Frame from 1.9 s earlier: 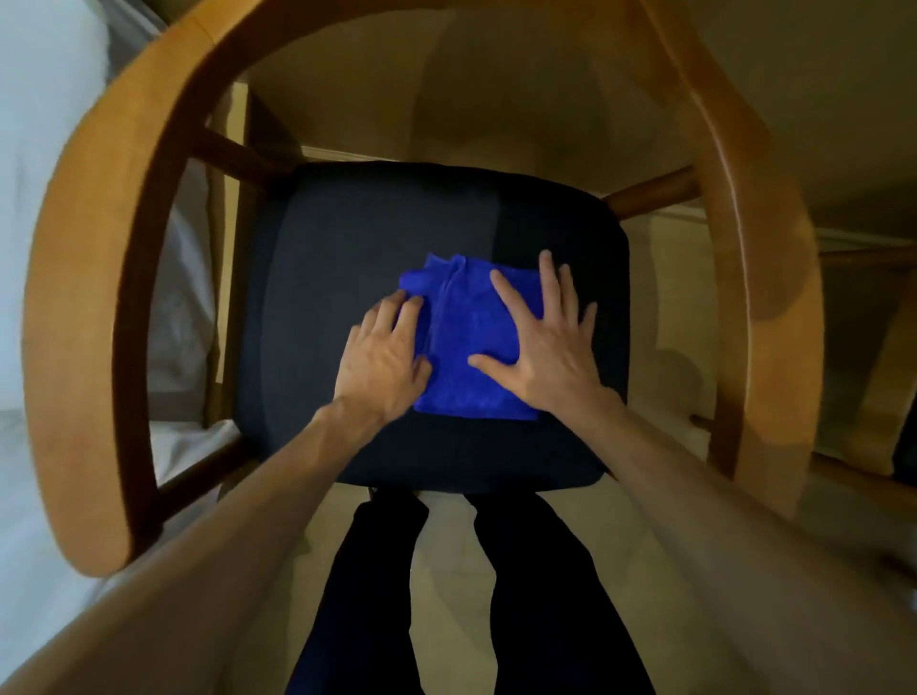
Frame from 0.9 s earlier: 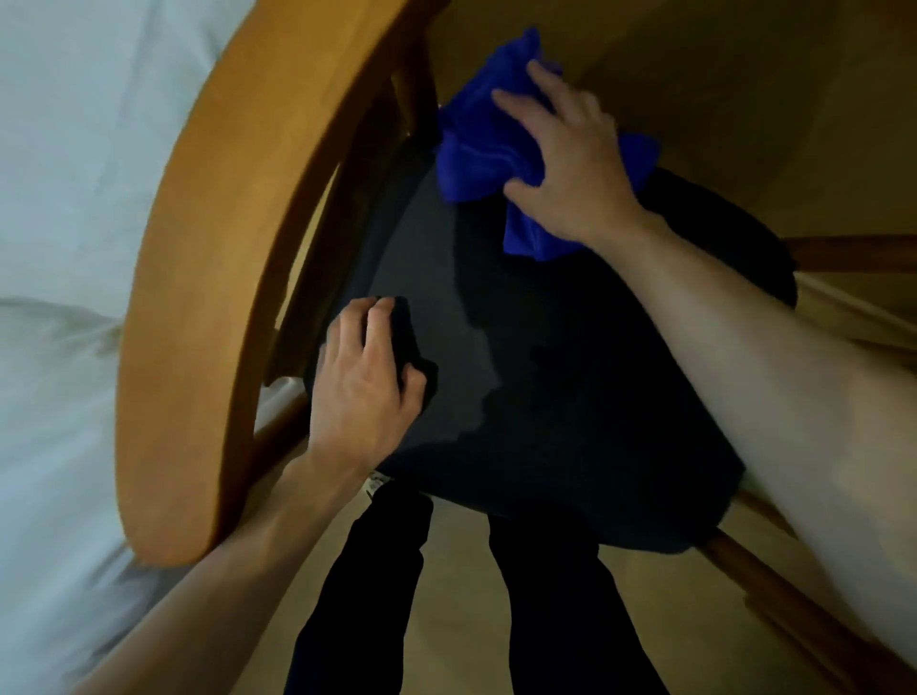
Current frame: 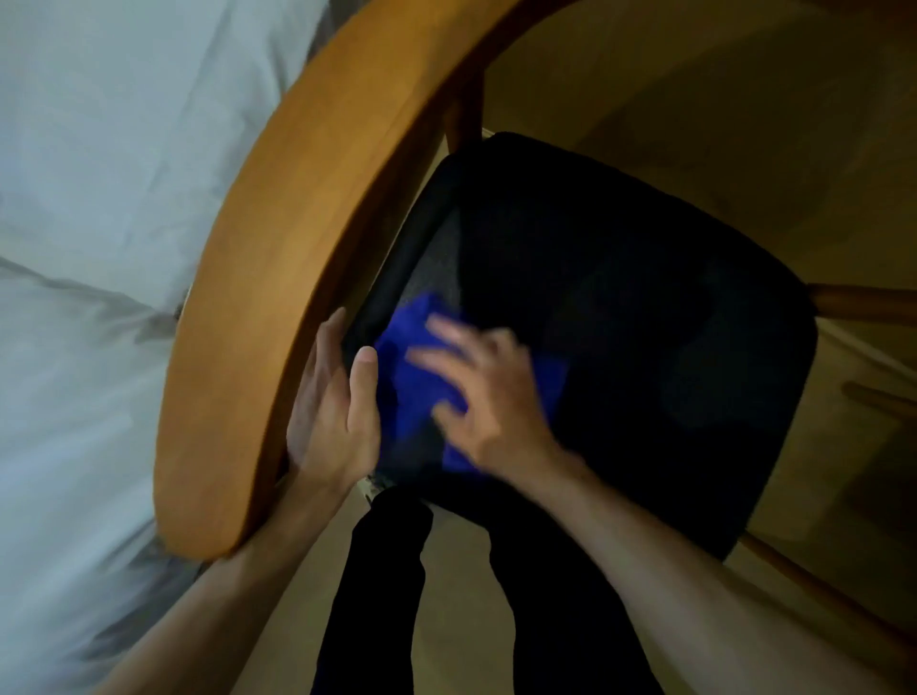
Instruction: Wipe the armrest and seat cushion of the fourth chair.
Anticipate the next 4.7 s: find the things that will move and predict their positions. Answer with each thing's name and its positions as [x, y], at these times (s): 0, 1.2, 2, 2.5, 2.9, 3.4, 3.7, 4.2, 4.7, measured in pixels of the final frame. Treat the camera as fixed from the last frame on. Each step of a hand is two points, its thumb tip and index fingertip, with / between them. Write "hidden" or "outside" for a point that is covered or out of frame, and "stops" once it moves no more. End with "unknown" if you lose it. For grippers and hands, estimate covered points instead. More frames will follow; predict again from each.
blue towel: [461, 381] [510, 263] [602, 248] [607, 364] [571, 527] [634, 317] [563, 548] [751, 374] [632, 567]
left hand: [363, 341]/[346, 305] [355, 511]/[347, 465] [427, 437]/[417, 394] [525, 337]/[509, 285] [517, 399]/[512, 357] [490, 400]/[486, 359] [518, 439]/[522, 396] [592, 472]/[602, 429] [616, 471]/[630, 433]
right hand: [435, 407]/[412, 346] [489, 280]/[474, 218] [589, 279]/[564, 203] [589, 408]/[559, 359] [564, 550]/[514, 527] [606, 348]/[589, 299] [547, 595]/[513, 562] [730, 398]/[723, 339] [600, 608]/[590, 551]

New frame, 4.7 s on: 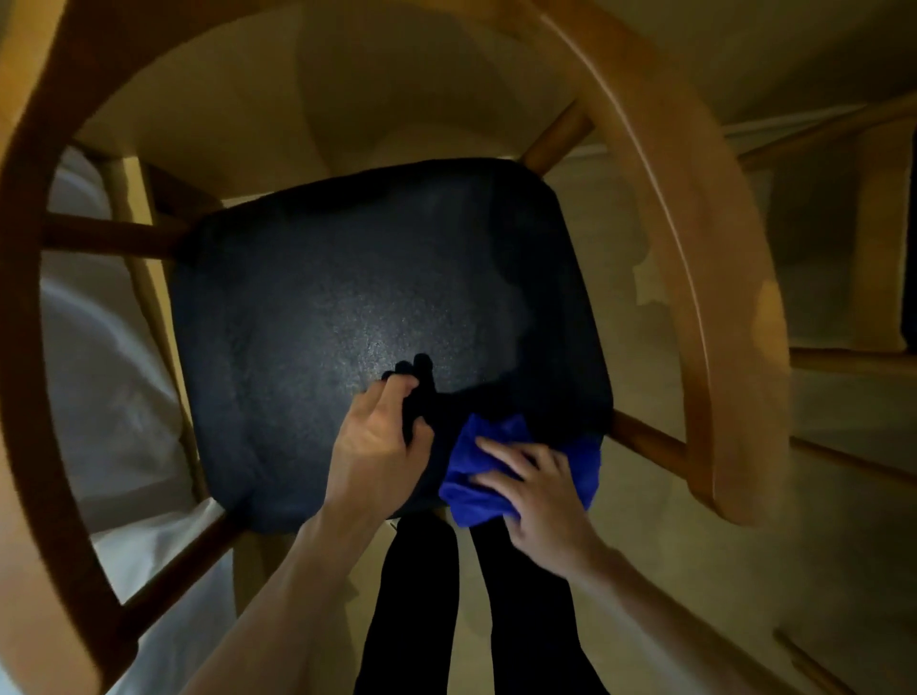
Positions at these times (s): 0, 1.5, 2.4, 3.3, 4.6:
blue towel: [516, 471] [526, 275] [575, 260] [561, 418] [469, 182]
left hand: [419, 420]/[413, 384] [427, 420]/[427, 383] [454, 376]/[451, 337] [491, 367]/[484, 326] [347, 290]/[328, 260]
right hand: [510, 520]/[472, 483] [519, 309]/[501, 254] [555, 287]/[560, 229] [535, 432]/[578, 385] [443, 166]/[457, 153]

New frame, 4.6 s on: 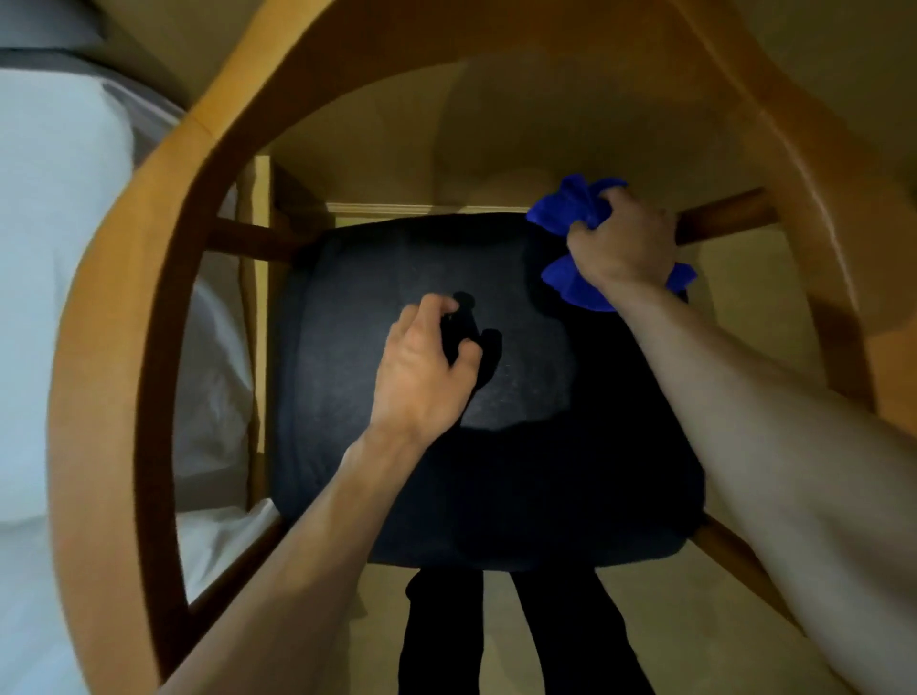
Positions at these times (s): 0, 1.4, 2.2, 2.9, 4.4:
blue towel: [599, 244] [309, 421] [356, 373] [490, 208] [597, 564]
left hand: [467, 338]/[453, 303] [274, 564]/[248, 528] [303, 578]/[282, 528] [362, 469]/[342, 424] [484, 417]/[500, 361]
right hand: [578, 224]/[592, 212] [316, 476]/[270, 431] [361, 422]/[325, 377] [469, 241]/[469, 192] [573, 598]/[575, 527]

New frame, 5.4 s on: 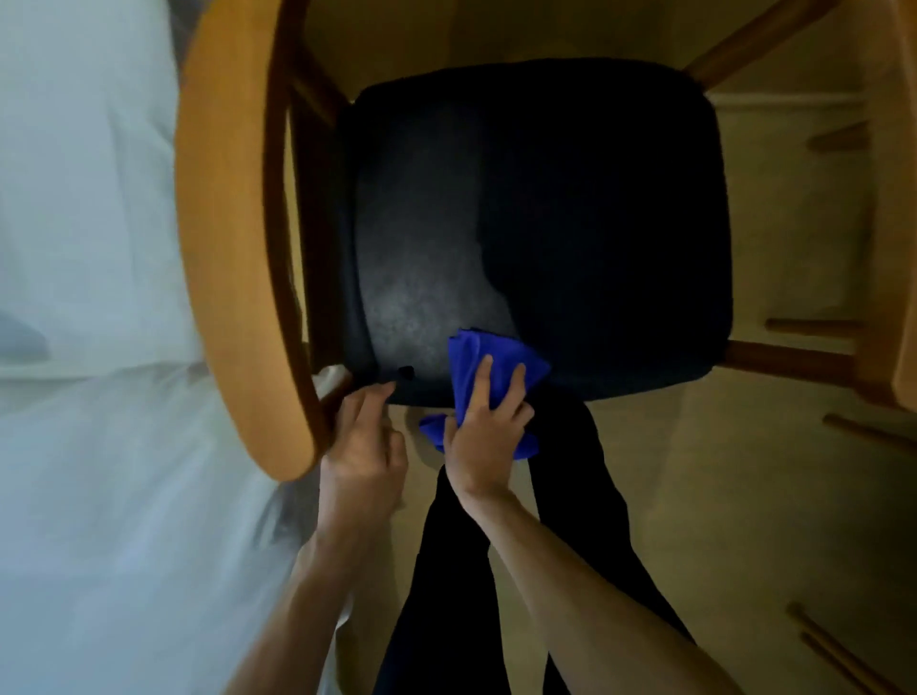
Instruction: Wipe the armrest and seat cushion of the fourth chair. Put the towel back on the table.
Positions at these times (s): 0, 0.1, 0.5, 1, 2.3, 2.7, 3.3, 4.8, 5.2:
blue towel: [487, 388] [461, 400] [471, 477] [610, 596] hidden hidden hidden hidden hidden
left hand: [392, 428]/[392, 378] [381, 453]/[388, 397] [369, 519]/[367, 456] [511, 677]/[494, 594] unknown
right hand: [445, 422]/[488, 367] [430, 440]/[452, 378] [472, 506]/[442, 451] [622, 631]/[584, 569] unknown

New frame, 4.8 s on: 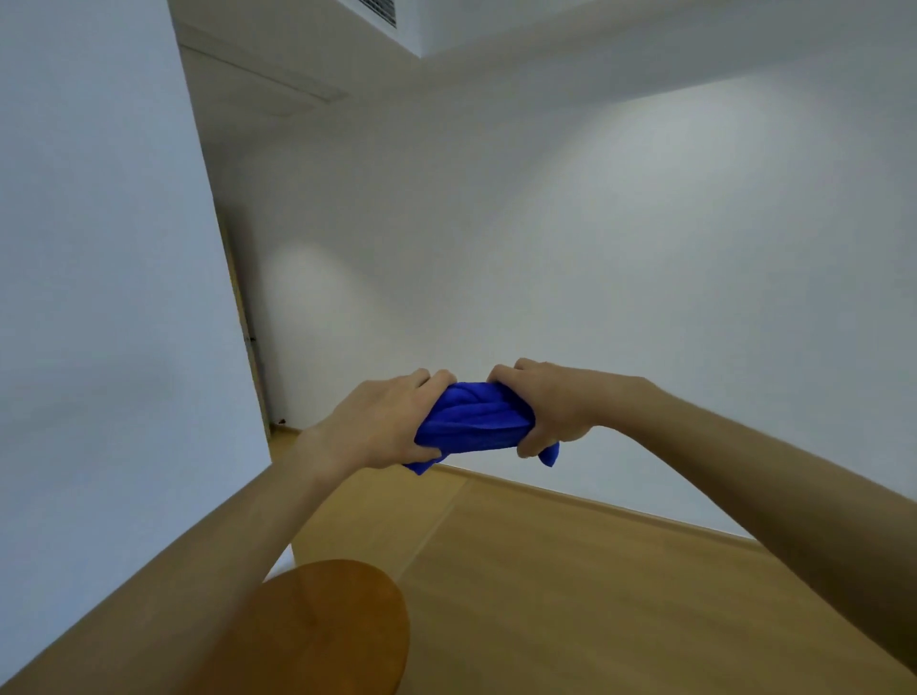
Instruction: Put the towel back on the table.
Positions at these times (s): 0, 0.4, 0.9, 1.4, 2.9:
blue towel: [476, 418] [466, 368] [432, 335] [321, 368] [303, 633]
left hand: [445, 447]/[455, 383] [436, 386]/[446, 350] [413, 348]/[420, 321] [310, 383]/[304, 350] [307, 658]/[282, 646]
right hand: [519, 447]/[492, 394] [494, 390]/[478, 352] [456, 351]/[439, 325] [346, 376]/[321, 357] [337, 635]/[311, 621]

